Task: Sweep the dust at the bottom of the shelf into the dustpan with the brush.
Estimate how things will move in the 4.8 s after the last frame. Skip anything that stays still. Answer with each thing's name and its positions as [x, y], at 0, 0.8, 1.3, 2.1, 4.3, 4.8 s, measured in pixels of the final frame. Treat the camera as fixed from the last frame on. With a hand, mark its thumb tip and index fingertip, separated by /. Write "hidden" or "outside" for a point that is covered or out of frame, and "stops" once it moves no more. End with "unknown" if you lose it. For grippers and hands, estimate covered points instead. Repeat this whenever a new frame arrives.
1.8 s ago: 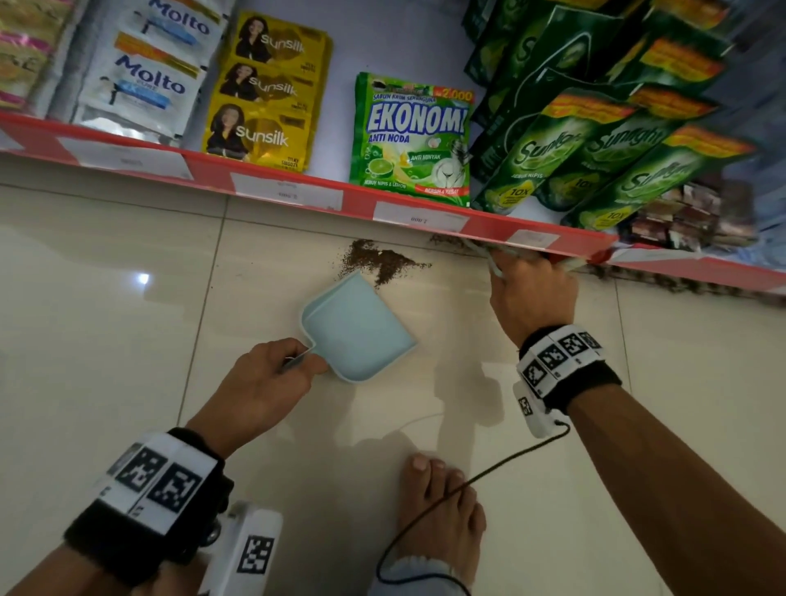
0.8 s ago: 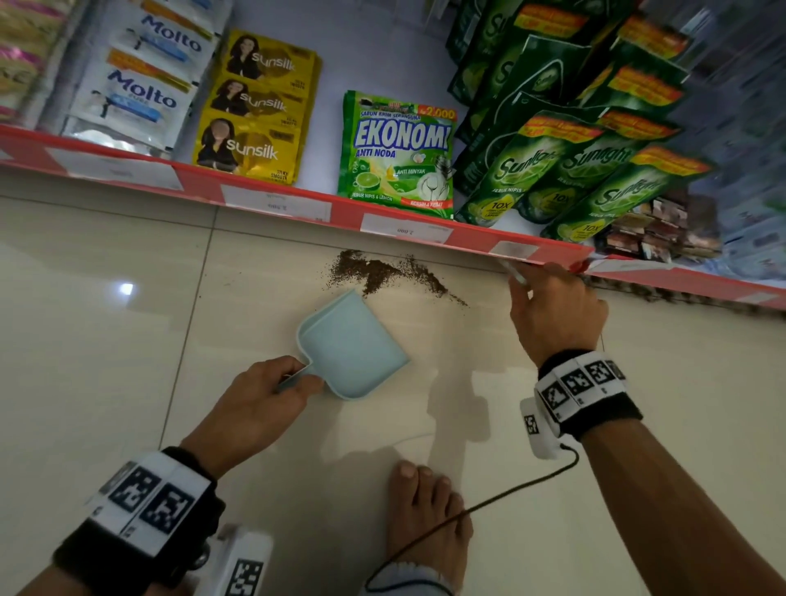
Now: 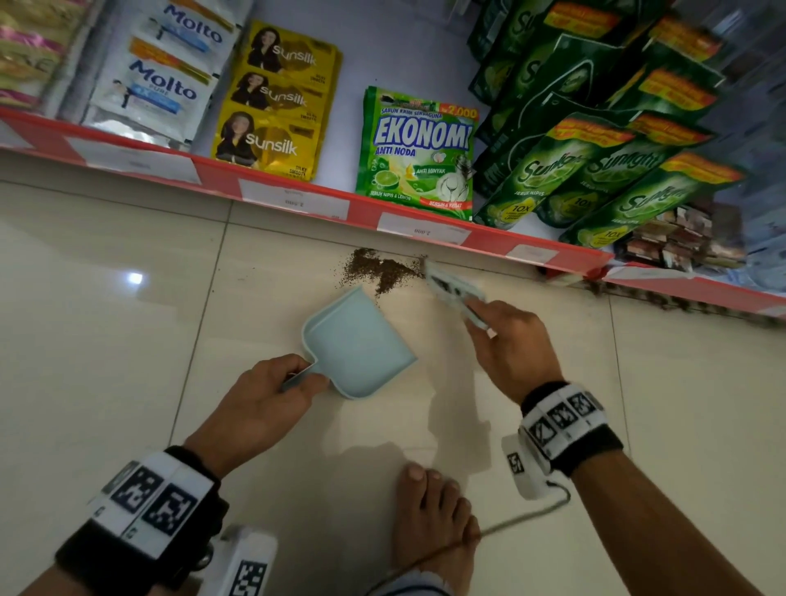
light blue dustpan: [356, 345] [339, 337] [325, 339] [317, 337] hidden [224, 382]
small light blue hand brush: [453, 290] [512, 266] [486, 281] [440, 265] [190, 248] [269, 254]
left hand: [327, 370]/[310, 395] [311, 366]/[292, 388] [296, 370]/[278, 393] [289, 369]/[272, 395] unknown
right hand: [473, 318]/[465, 303] [517, 276]/[510, 267] [499, 298]/[495, 293] [454, 281]/[437, 254] [244, 238]/[206, 236] [324, 247]/[298, 234]

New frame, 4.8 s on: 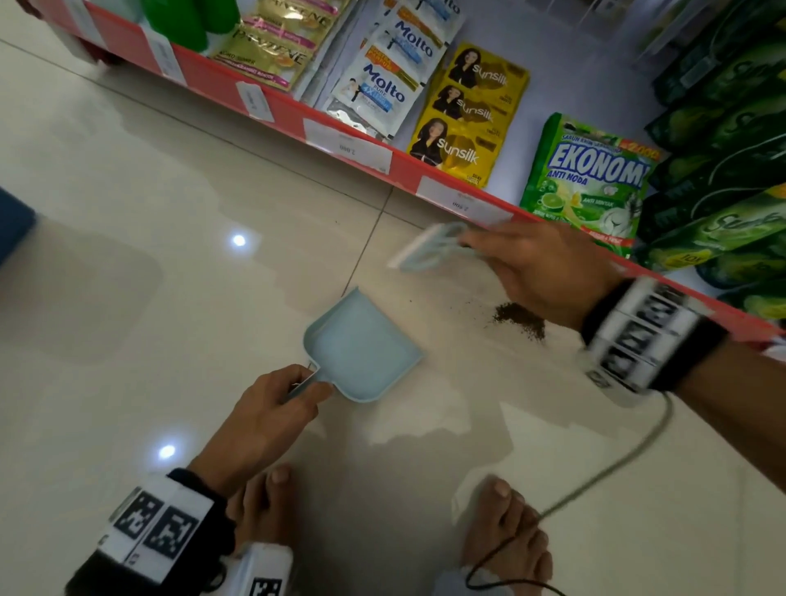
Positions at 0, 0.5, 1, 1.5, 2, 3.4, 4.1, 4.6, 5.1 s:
light blue dustpan: [360, 348] [360, 350] [403, 338] [434, 338] [437, 342] [469, 326] [458, 347] [429, 351] [420, 356]
small light blue hand brush: [432, 247] [502, 314] [499, 285] [579, 291] [611, 322] [681, 338] [599, 320] [595, 344] [537, 315]
left hand: [330, 375]/[316, 400] [326, 380]/[314, 403] [371, 365]/[354, 388] [401, 361]/[383, 383] [406, 367]/[387, 386] [434, 345]/[416, 363] [428, 376]/[407, 393] [394, 375]/[380, 396] [387, 383]/[365, 400]
right hand: [486, 252]/[462, 235] [565, 320]/[527, 307] [554, 298]/[515, 284] [612, 310]/[598, 297] [633, 343]/[621, 334] [691, 365]/[683, 350] [610, 348]/[596, 329] [602, 358]/[592, 357] [544, 315]/[549, 308]

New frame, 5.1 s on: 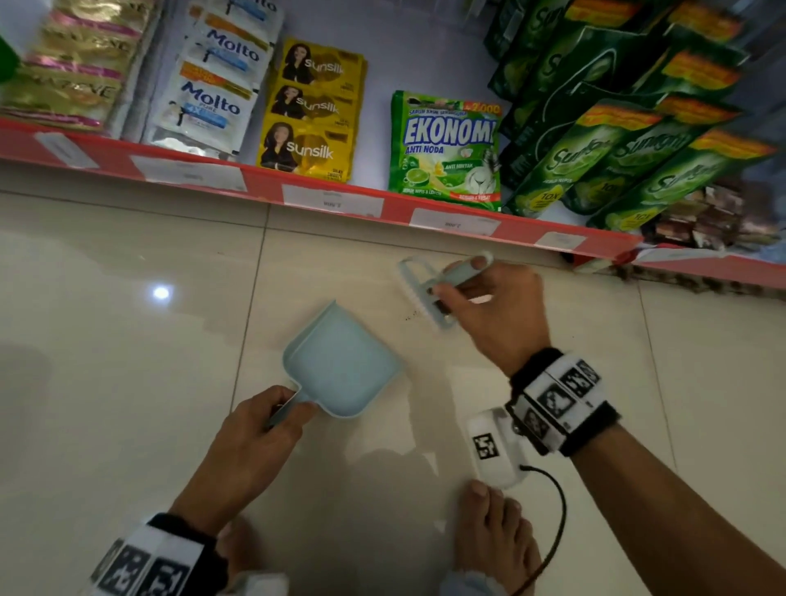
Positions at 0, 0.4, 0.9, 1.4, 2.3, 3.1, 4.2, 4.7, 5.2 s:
light blue dustpan: [339, 362] [341, 361] [364, 357] [371, 355] [410, 358] [420, 358] hidden hidden [361, 359]
small light blue hand brush: [436, 288] [470, 298] [463, 295] [506, 264] [498, 294] [446, 330] [478, 270] [477, 250] [472, 255]
left hand: [312, 401]/[296, 425] [312, 399]/[293, 424] [335, 392]/[316, 417] [342, 389]/[325, 411] [384, 378]/[360, 406] [406, 381]/[391, 406] unknown
right hand: [441, 285]/[445, 277] [485, 290]/[487, 278] [474, 288]/[466, 278] [519, 260]/[523, 269] [511, 303]/[507, 303] [463, 336]/[457, 340] [491, 299]/[481, 287] [490, 278]/[482, 262] [485, 274]/[477, 259]

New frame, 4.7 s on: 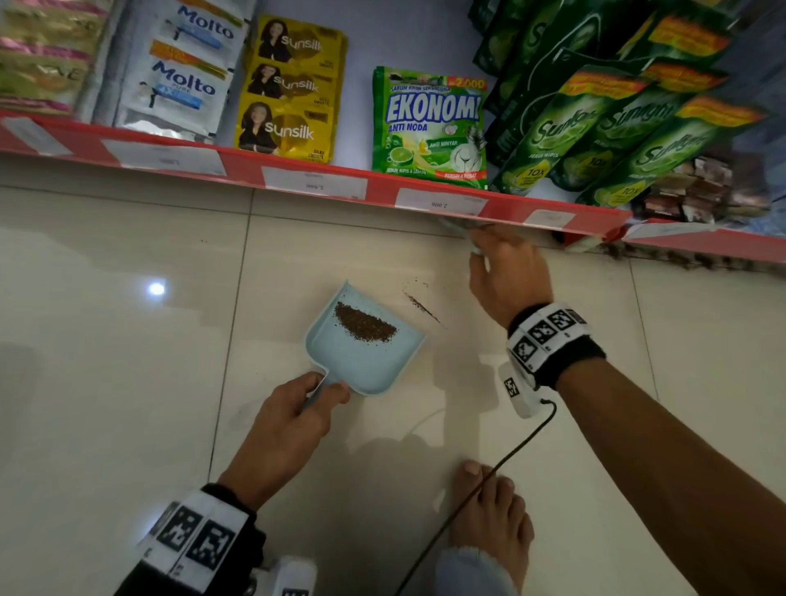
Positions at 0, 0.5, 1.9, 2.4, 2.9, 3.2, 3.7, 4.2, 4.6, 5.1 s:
light blue dustpan: hidden [349, 343] [352, 345] [353, 344] [342, 340] [339, 340] [330, 339] [341, 339] [376, 359] [400, 356]
small light blue hand brush: [465, 231] [460, 236] [458, 263] [479, 276] [515, 280] [489, 338] [437, 294] [471, 291] [482, 264] [478, 292]
right hand: [479, 258]/[470, 243] [474, 254]/[466, 240] [492, 289]/[473, 271] [508, 296]/[496, 283] [535, 276]/[524, 248] [474, 301]/[482, 320] [424, 263]/[437, 279] [458, 294]/[466, 307] [498, 271]/[496, 270] [503, 302]/[500, 303]

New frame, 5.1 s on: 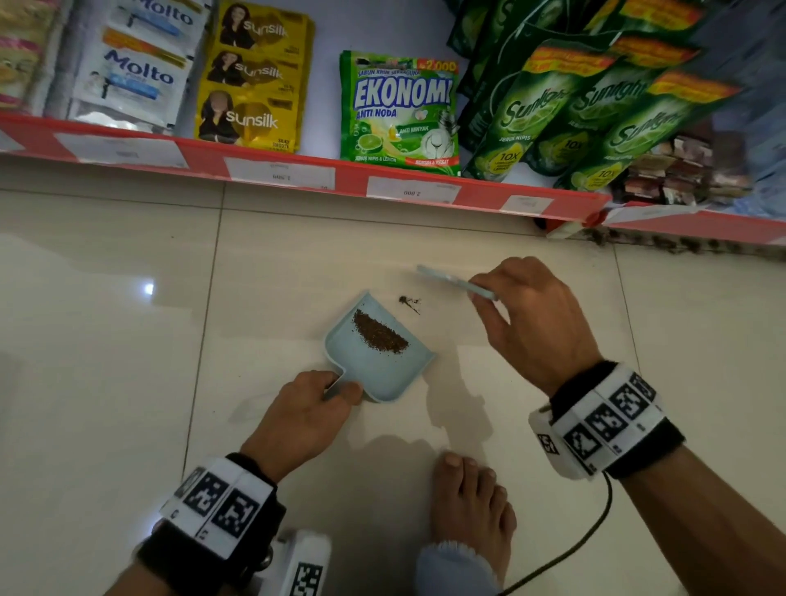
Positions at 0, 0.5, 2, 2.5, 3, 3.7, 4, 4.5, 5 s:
light blue dustpan: [377, 349] [379, 347] [363, 361] [358, 366] [356, 369] [351, 369] [349, 373] [344, 373] [401, 361]
small light blue hand brush: [453, 281] [426, 309] [410, 301] [395, 329] [383, 329] [410, 290] [371, 338] [373, 339] [479, 324]
left hand: [352, 377]/[346, 402] [360, 375]/[346, 401] [340, 386]/[329, 412] [335, 393]/[324, 418] [330, 395]/[320, 421] [326, 399]/[315, 427] [324, 402]/[313, 429] [321, 402]/[324, 430] [369, 390]/[353, 416]
right hand: [477, 291]/[476, 293] [445, 308]/[446, 314] [424, 303]/[433, 314] [403, 315]/[411, 330] [401, 310]/[406, 322] [426, 290]/[433, 297] [389, 320]/[387, 332] [384, 342]/[389, 348] [515, 312]/[502, 309]

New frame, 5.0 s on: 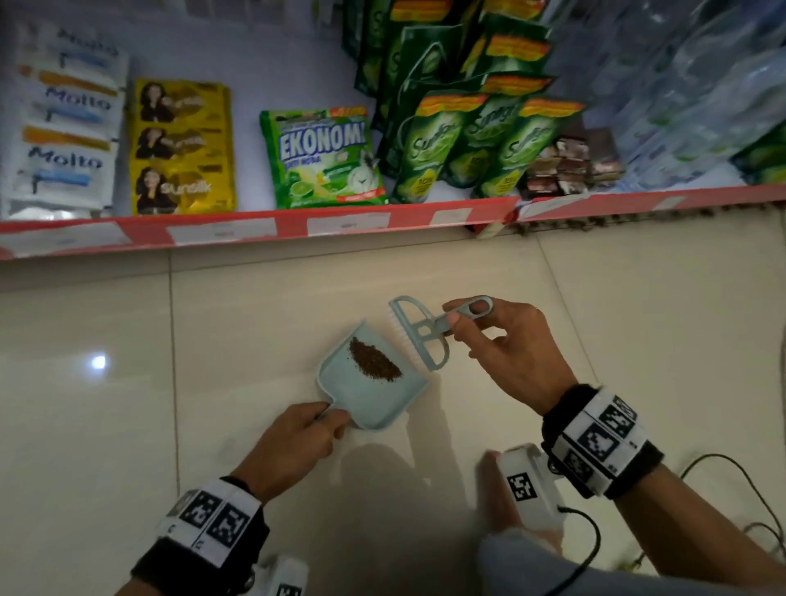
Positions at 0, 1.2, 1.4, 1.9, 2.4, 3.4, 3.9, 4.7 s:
light blue dustpan: [370, 377] [540, 277] [546, 273] [536, 265] [538, 270] [544, 272] [546, 273] [544, 291]
small light blue hand brush: [429, 329] [603, 232] [608, 228] [562, 229] [553, 227] [558, 224] [561, 223] [536, 232]
left hand: [346, 410]/[336, 438] [519, 295]/[513, 313] [527, 290]/[521, 309] [524, 286]/[526, 307] [528, 293]/[536, 312] [534, 293]/[539, 313] [536, 296]/[541, 316] [534, 314]/[540, 336]
right hand: [456, 313]/[445, 313] [629, 224]/[619, 227] [637, 225]/[626, 235] [576, 239]/[563, 223] [577, 243]/[553, 217] [575, 231]/[551, 208] [589, 231]/[566, 212] [568, 232]/[540, 218]

